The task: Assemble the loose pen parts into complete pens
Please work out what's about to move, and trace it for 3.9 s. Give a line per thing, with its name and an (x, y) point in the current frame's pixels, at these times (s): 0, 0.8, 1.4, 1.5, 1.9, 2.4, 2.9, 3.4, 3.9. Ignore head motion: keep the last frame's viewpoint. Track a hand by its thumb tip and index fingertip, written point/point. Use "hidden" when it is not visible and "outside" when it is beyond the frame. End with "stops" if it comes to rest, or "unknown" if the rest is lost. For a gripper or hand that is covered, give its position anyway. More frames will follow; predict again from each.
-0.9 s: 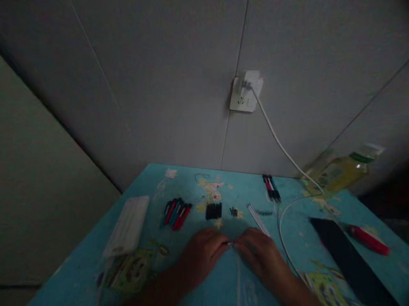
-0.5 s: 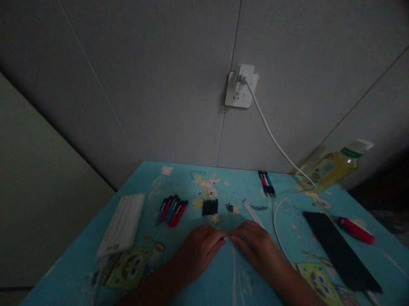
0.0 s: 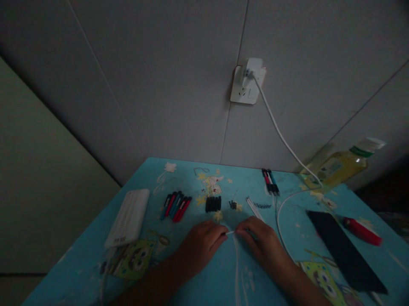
black pen grip section: hidden hidden (222, 233) (223, 233) (213, 226) (217, 221) (216, 220) (213, 216) (212, 216)
left hand: (226, 238)/(229, 235) (226, 236)/(230, 233) (226, 238)/(230, 232) (226, 238)/(230, 230) (225, 230)/(223, 225) (220, 221)/(227, 217) (220, 221)/(227, 220) (217, 216)/(223, 218) (220, 219)/(224, 217)
right hand: (240, 232)/(237, 235) (241, 234)/(236, 225) (241, 231)/(237, 226) (242, 231)/(237, 225) (244, 229)/(238, 227) (242, 231)/(236, 230) (239, 235)/(233, 235) (234, 241)/(230, 244) (232, 242)/(226, 244)

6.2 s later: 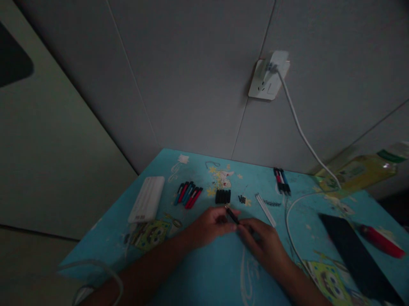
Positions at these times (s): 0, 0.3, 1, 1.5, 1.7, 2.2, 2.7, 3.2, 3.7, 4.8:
white pen refill: (240, 224) hidden hidden hidden hidden (246, 230) stops
black pen grip section: (233, 216) (240, 210) (232, 222) (232, 223) (233, 223) hidden hidden hidden (232, 224) (232, 224)
red pen barrel: (195, 198) (198, 197) (206, 196) (211, 199) hidden hidden hidden hidden (221, 198) (238, 208)
left hand: (237, 227)/(241, 215) (202, 190)/(205, 185) (207, 195)/(209, 195) (214, 200)/(217, 195) (219, 209)/(225, 199) (234, 233)/(242, 225) (235, 238)/(246, 231) (233, 230)/(240, 220) (216, 194)/(211, 193) (229, 209)/(226, 203)
right hand: (242, 229)/(237, 227) (249, 223)/(245, 222) (244, 228)/(242, 229) (244, 228)/(240, 226) (245, 226)/(240, 222) (231, 184)/(228, 180) (227, 172)/(226, 171) (222, 172)/(223, 173) (244, 198)/(243, 200) (253, 213)/(249, 210)

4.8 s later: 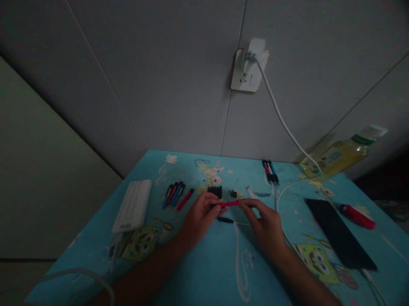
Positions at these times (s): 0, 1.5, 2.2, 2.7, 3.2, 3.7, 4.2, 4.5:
white pen refill: (240, 224) (247, 209) (238, 212) hidden hidden hidden hidden hidden
black pen grip section: (225, 219) (256, 194) (251, 200) (232, 215) (228, 218) (226, 221) (229, 219) (226, 214)
red pen barrel: (228, 204) (223, 214) (226, 220) hidden hidden hidden hidden hidden
left hand: (220, 206)/(217, 200) (226, 220)/(231, 212) (229, 223)/(230, 225) (227, 222)/(229, 216) (224, 223)/(226, 218) (227, 227)/(228, 219) (226, 225)/(227, 215) (225, 220)/(226, 213)
right hand: (244, 206)/(240, 204) (256, 199)/(252, 199) (250, 205)/(247, 206) (233, 221)/(230, 215) (235, 218)/(234, 220) (234, 222)/(233, 225) (258, 194)/(257, 189) (256, 195)/(254, 194)

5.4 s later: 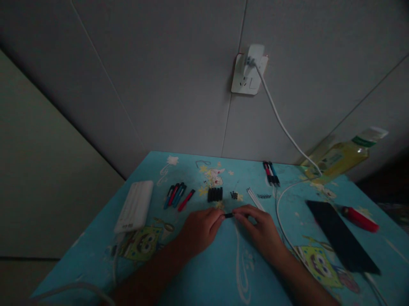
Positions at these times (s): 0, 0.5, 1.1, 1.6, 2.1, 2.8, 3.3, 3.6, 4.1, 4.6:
left hand: (223, 219)/(225, 218) (223, 219)/(224, 216) (208, 195)/(202, 190) (205, 193)/(198, 186) (206, 194)/(199, 187) (204, 193)/(196, 187) (204, 196)/(195, 188) (203, 197)/(196, 189) (210, 196)/(204, 188) (210, 197)/(203, 183)
right hand: (238, 215)/(232, 214) (236, 217)/(234, 215) (234, 216)/(233, 217) (231, 217)/(228, 211) (234, 215)/(231, 217) (236, 216)/(232, 212) (237, 214)/(234, 229) (235, 224)/(238, 242) (227, 226)/(224, 226) (233, 213)/(230, 211)

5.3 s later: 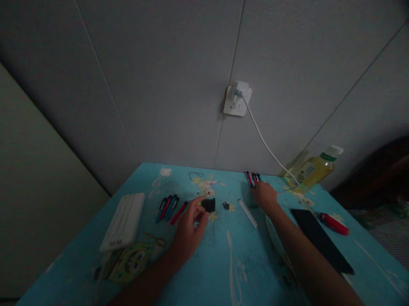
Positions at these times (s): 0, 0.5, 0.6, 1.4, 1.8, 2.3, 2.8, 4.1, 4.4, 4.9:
red pen barrel: (179, 213) (179, 213) (179, 213) (191, 205) (196, 202) (202, 207) (217, 214) (209, 215) stops
left hand: (208, 214)/(206, 200) (216, 228)/(224, 219) (215, 226)/(223, 220) (186, 207)/(187, 203) (194, 207)/(198, 196) (200, 209)/(199, 204) (208, 213)/(206, 212) (209, 220)/(213, 216) (209, 220)/(213, 219) (211, 223)/(213, 222)
right hand: (255, 188)/(258, 189) (259, 187)/(260, 188) (258, 186)/(260, 188) (242, 216)/(238, 213) (241, 217)/(237, 211) (241, 218)/(236, 215) (228, 227)/(223, 217) (208, 183)/(210, 184) (214, 182)/(213, 184) (218, 193)/(217, 193)

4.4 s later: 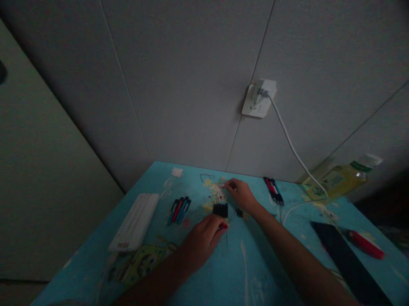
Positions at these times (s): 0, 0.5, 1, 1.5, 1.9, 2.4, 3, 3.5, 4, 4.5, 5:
red pen barrel: (224, 226) (225, 227) (223, 224) (227, 233) (231, 235) (235, 241) (233, 237) (232, 233) (215, 245) (224, 221) (231, 239)
white pen refill: hidden hidden hidden hidden hidden hidden hidden hidden (257, 213) (257, 215) (248, 233)
left hand: (224, 229)/(227, 228) (226, 233)/(228, 231) (222, 228)/(227, 225) (225, 234)/(231, 229) (228, 238)/(230, 237) (232, 248)/(234, 243) (229, 245)/(232, 240) (229, 241)/(231, 236) (213, 241)/(222, 233) (222, 227)/(228, 219) (230, 244)/(234, 241)
right hand: (227, 187)/(226, 188) (231, 198)/(229, 198) (225, 194)/(225, 195) (253, 224)/(247, 219) (249, 241)/(245, 236) (246, 241)/(241, 236) (247, 241)/(240, 233) (250, 231)/(241, 223) (262, 224)/(260, 223) (262, 223)/(262, 228) (252, 228)/(247, 227)

